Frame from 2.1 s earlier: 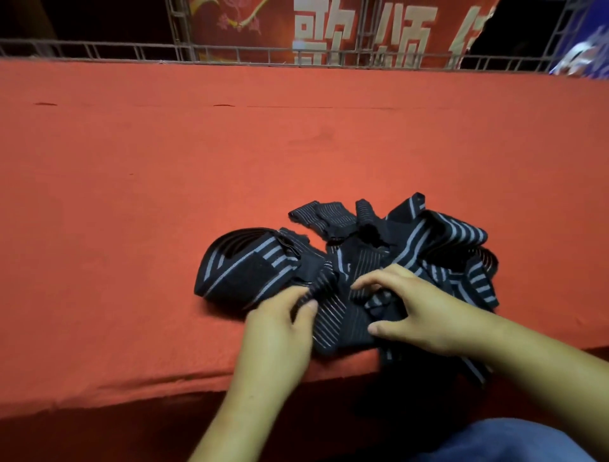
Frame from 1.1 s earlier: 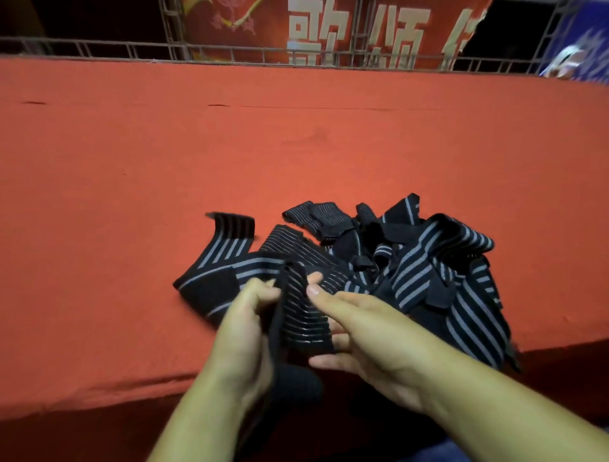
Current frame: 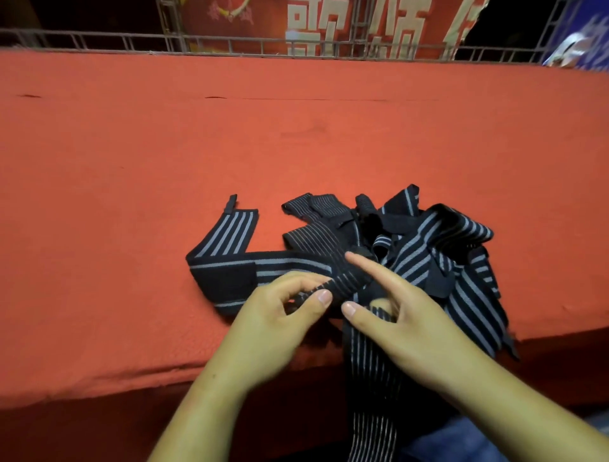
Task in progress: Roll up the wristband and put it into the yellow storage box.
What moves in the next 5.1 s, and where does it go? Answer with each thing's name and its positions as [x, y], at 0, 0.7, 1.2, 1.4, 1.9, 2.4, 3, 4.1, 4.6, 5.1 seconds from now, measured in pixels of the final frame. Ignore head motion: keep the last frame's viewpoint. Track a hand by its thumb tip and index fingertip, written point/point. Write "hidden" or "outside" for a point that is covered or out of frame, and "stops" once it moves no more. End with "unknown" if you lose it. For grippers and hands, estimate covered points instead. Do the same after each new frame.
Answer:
black wristband with thin stripes: [350, 291] [352, 301] [367, 310] [369, 314] [371, 324] [359, 314] [397, 309] [405, 283] [414, 299] [435, 337]
black wristband with wide gray stripes: [238, 267] [272, 254] [262, 258] [262, 261] [257, 261] [240, 270] [208, 264] [215, 267] [219, 275] [226, 288]
left hand: [325, 294]/[334, 298] [346, 336]/[337, 278] [357, 340]/[369, 282] [357, 337]/[366, 292] [356, 327]/[332, 306] [339, 319]/[337, 310] [287, 287]/[287, 285] [297, 300]/[296, 303] unknown
right hand: [343, 308]/[338, 257] [365, 319]/[350, 325] [373, 326]/[396, 345] [380, 347]/[397, 344] [393, 336]/[357, 288] [364, 288]/[364, 316] [415, 257]/[397, 278] [452, 196]/[436, 203] unknown

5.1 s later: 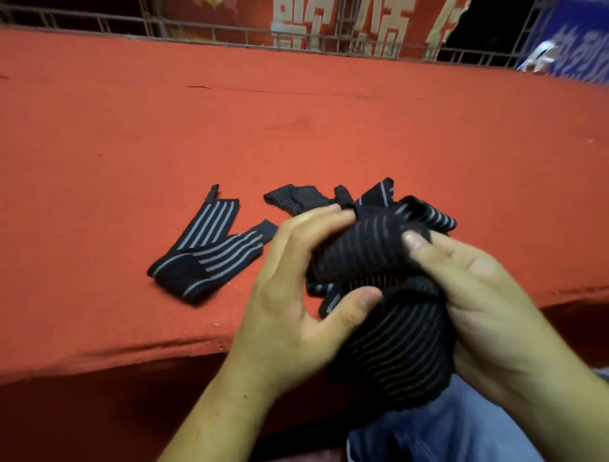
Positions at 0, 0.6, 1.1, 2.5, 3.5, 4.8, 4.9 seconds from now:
black wristband with thin stripes: [390, 300] [400, 366] [400, 390] [360, 361] [407, 373] [308, 335] [297, 328]
left hand: [365, 280]/[344, 210] [373, 322]/[377, 291] [384, 385]/[369, 344] [256, 230]/[275, 224] [368, 308]/[380, 312] [243, 217]/[263, 224] [216, 213]/[237, 225]
right hand: [400, 243]/[364, 245] [405, 316]/[374, 299] [415, 403]/[395, 320] [503, 365]/[471, 333] [444, 353]/[425, 322] [345, 453]/[341, 437] [353, 431]/[349, 430]

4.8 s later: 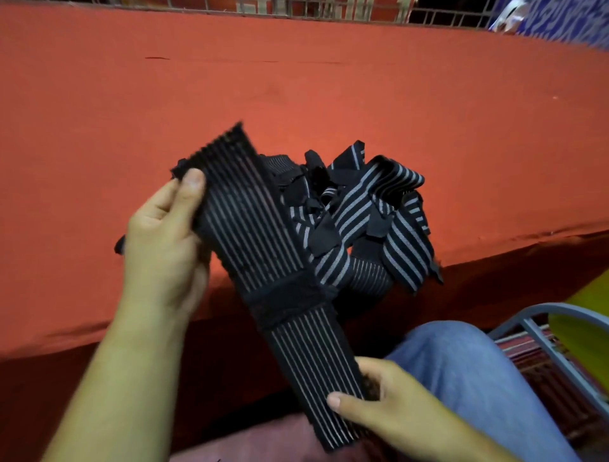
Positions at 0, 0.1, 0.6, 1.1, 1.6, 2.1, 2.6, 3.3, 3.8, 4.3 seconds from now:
black wristband with thin stripes: [281, 291] [270, 286] [308, 303] [339, 292] [345, 339] [350, 353] [343, 351] [350, 280] [352, 284] [360, 289]
left hand: [203, 178]/[225, 183] [175, 176]/[198, 187] [248, 208]/[250, 230] [283, 207]/[301, 230] [273, 243]/[288, 220] [326, 247]/[324, 215] [333, 228]/[360, 266] [325, 222]/[358, 228] [332, 229]/[377, 245] [346, 231]/[383, 241]
right hand: [325, 395]/[321, 382] [332, 376]/[329, 376] [390, 283]/[377, 264] [463, 226]/[416, 239] [470, 225]/[420, 224] [403, 249]/[356, 248] [408, 242]/[358, 235] [383, 246]/[361, 248] [381, 238]/[369, 250] [382, 232]/[381, 262]

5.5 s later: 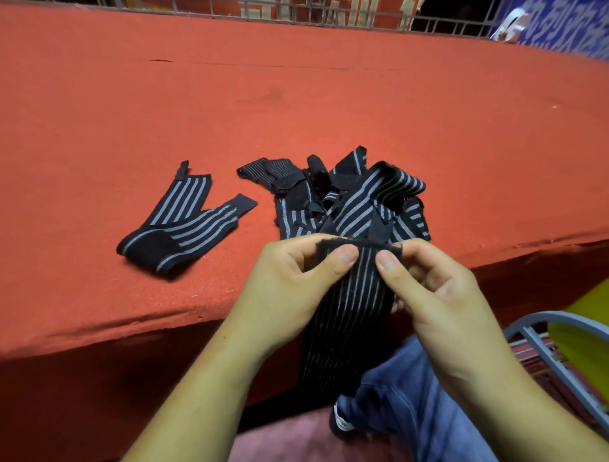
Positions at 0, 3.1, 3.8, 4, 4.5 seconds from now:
black wristband with thin stripes: [352, 300] [342, 293] [359, 284] [358, 287] [358, 280]
left hand: [348, 252]/[361, 252] [318, 222]/[358, 215] [345, 261]/[352, 236] [342, 258]/[350, 235] [343, 266]/[354, 250]
right hand: [385, 260]/[372, 266] [372, 252]/[337, 258] [393, 248]/[361, 258] [394, 251]/[353, 267] [387, 256]/[356, 257]

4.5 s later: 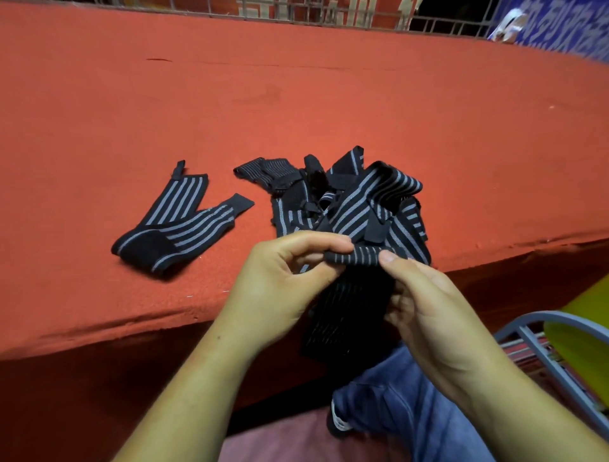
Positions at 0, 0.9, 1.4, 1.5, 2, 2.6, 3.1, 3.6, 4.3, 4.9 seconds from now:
black wristband with thin stripes: [354, 281] [355, 276] [360, 275] [363, 278] [361, 275] [361, 282] [370, 287] stops
left hand: [339, 267]/[350, 250] [334, 260]/[342, 234] [339, 265]/[342, 231] [341, 268]/[345, 235] [337, 263]/[346, 238] [350, 252]/[350, 217] [355, 273]/[359, 252] [359, 273]/[362, 257] [359, 286]/[366, 243] [365, 266]/[364, 222]
right hand: [383, 256]/[352, 258] [407, 260]/[405, 249] [387, 262]/[366, 255] [390, 260]/[370, 252] [406, 246]/[355, 264] [371, 267]/[351, 258] [387, 261]/[365, 254] [391, 261]/[361, 263] [388, 264]/[350, 268] [380, 262]/[356, 257]

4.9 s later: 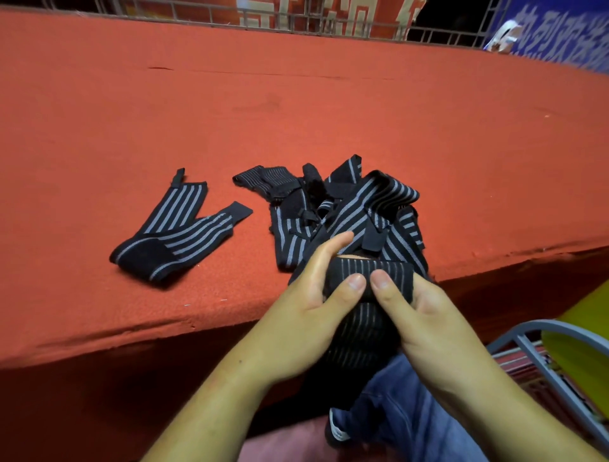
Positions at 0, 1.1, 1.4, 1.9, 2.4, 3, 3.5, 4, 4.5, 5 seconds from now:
left hand: [361, 276]/[360, 232] [352, 290]/[361, 257] [353, 300]/[362, 259] [364, 283]/[366, 240] [361, 288]/[363, 268] [351, 288]/[361, 255] [356, 299]/[357, 247] [362, 287]/[359, 237] [356, 286]/[361, 264] [349, 287]/[355, 249]
right hand: [376, 272]/[353, 267] [407, 259]/[353, 268] [386, 279]/[348, 277] [373, 274]/[350, 267] [381, 273]/[357, 270] [397, 261]/[342, 274] [379, 281]/[349, 273] [380, 279]/[358, 270] [387, 278]/[365, 271] [388, 262]/[356, 274]

